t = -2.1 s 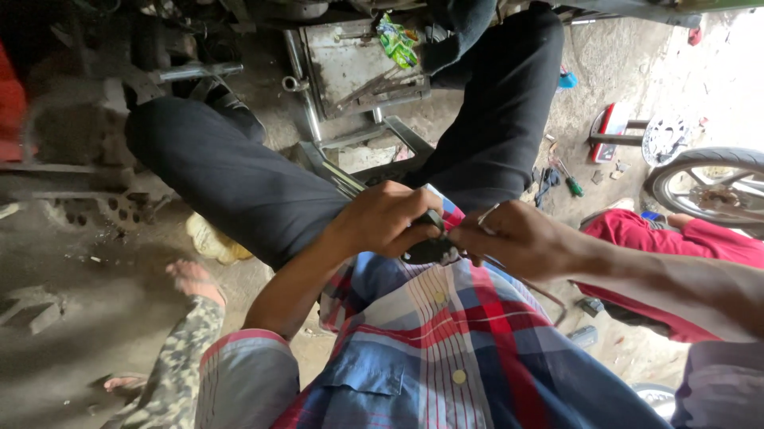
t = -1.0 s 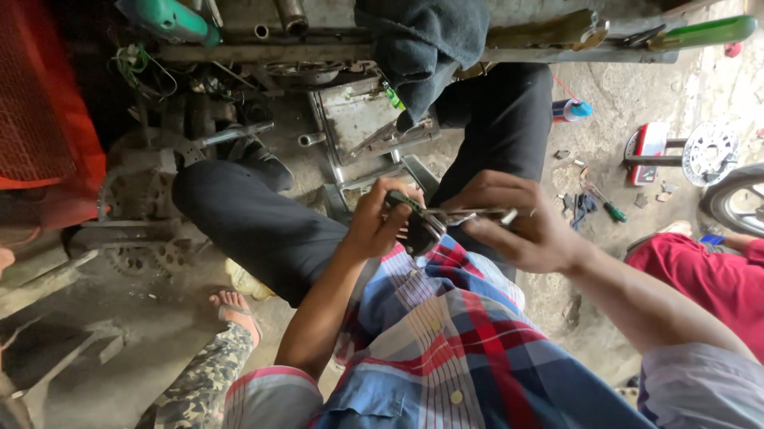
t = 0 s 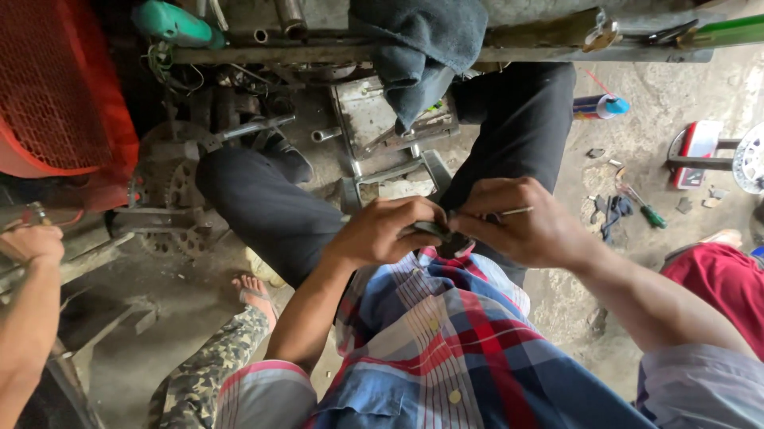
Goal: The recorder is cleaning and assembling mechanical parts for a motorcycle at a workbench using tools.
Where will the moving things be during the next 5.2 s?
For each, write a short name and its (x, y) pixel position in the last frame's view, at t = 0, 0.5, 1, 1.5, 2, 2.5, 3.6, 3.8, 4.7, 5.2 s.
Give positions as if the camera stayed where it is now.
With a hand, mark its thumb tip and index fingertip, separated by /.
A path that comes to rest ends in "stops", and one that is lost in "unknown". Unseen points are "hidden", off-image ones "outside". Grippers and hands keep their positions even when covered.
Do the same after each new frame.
hex key set in dark holder: (442, 237) (451, 229) (448, 250) (453, 259) (463, 276) (471, 275) (137, 80) (148, 65) outside outside
long silver hex key: (492, 216) (554, 178) (619, 193) (630, 224) (573, 261) hidden hidden hidden hidden hidden
left hand: (435, 242)/(432, 215) (438, 235)/(430, 211) (435, 238)/(433, 215) (443, 245)/(445, 222) (448, 242)/(453, 216) (449, 262)/(445, 232) (154, 121)/(146, 102) (172, 101)/(154, 71) (174, 50)/(87, 32) (203, 31)/outside
right hand: (464, 222)/(460, 218) (545, 169)/(521, 191) (634, 200)/(580, 253) (609, 252)/(593, 265) (557, 306)/(531, 288) (485, 274)/(480, 250) (369, 192)/(371, 155) (325, 133)/(288, 51) (297, 46)/outside (299, 57)/outside

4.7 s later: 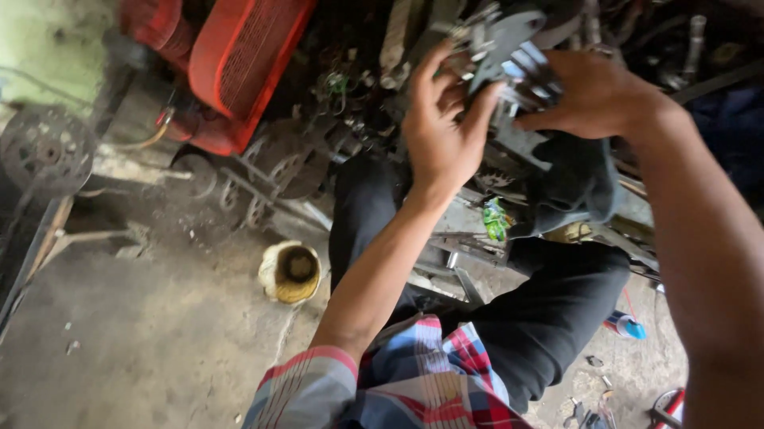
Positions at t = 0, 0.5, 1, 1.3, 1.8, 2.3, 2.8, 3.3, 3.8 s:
hex key set in dark holder: (504, 57) (495, 58) (502, 57) (502, 59) (509, 72) stops
dark grey cloth: (573, 179) (573, 179) (573, 179) (573, 179) (573, 179) (573, 179) (589, 175) (553, 221) (443, 238)
left hand: (495, 88)/(457, 51) (493, 86)/(466, 39) (504, 84)/(463, 28) (501, 86)/(472, 28) (491, 94)/(478, 39) (491, 103)/(471, 47) (478, 129)/(443, 80) (497, 267)/(481, 227) (439, 228)/(436, 222)
right hand: (518, 126)/(535, 71) (511, 132)/(524, 63) (514, 126)/(524, 71) (508, 123)/(521, 59) (590, 84)/(603, 46) (637, 142)/(649, 106) (636, 210)/(653, 178) (510, 279)/(506, 252) (458, 241)/(458, 226)

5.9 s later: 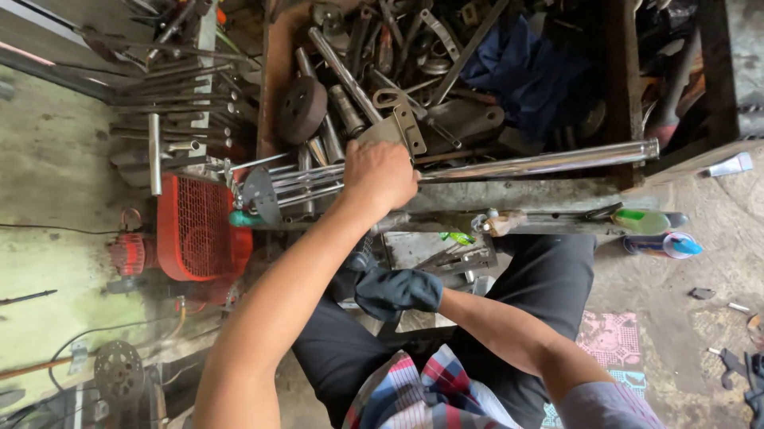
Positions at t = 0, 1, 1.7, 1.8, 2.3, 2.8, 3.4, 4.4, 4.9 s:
dark grey cloth: (396, 292) (398, 285) (412, 303) (413, 310) (410, 286) (408, 288) (402, 290) (415, 293) (417, 296)
thin small metal rod: hidden (362, 197) (369, 331) (366, 323) (352, 288) hidden hidden hidden hidden
left hand: (416, 180)/(396, 178) (342, 236)/(331, 240) (360, 338)/(358, 341) (363, 328)/(361, 330) (341, 293)/(343, 291) (364, 297)/(362, 296) (366, 294)/(362, 293) (372, 289)/(370, 294) (374, 291)/(374, 298)
right hand: (377, 267)/(379, 272) (383, 261)/(385, 262) (395, 306)/(391, 309) (398, 315)/(394, 316) (398, 264)/(413, 268) (400, 293)/(394, 286) (384, 296)/(381, 293) (386, 285)/(382, 283) (386, 288)/(385, 284)

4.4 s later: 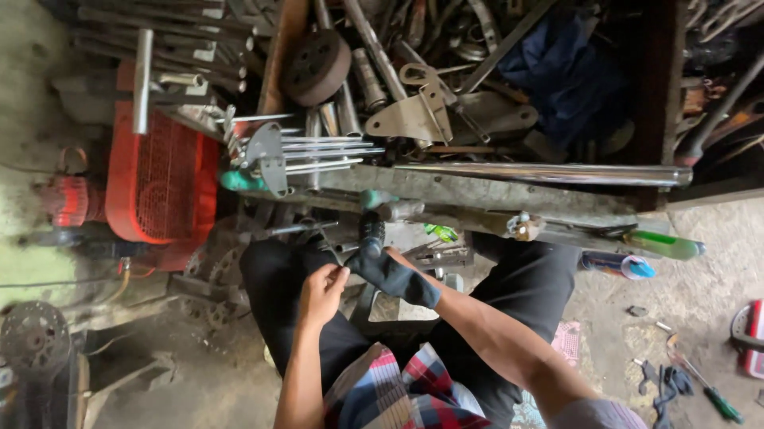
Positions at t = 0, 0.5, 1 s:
left hand: (348, 269)/(346, 274) (348, 271)/(347, 278) (320, 272)/(328, 269)

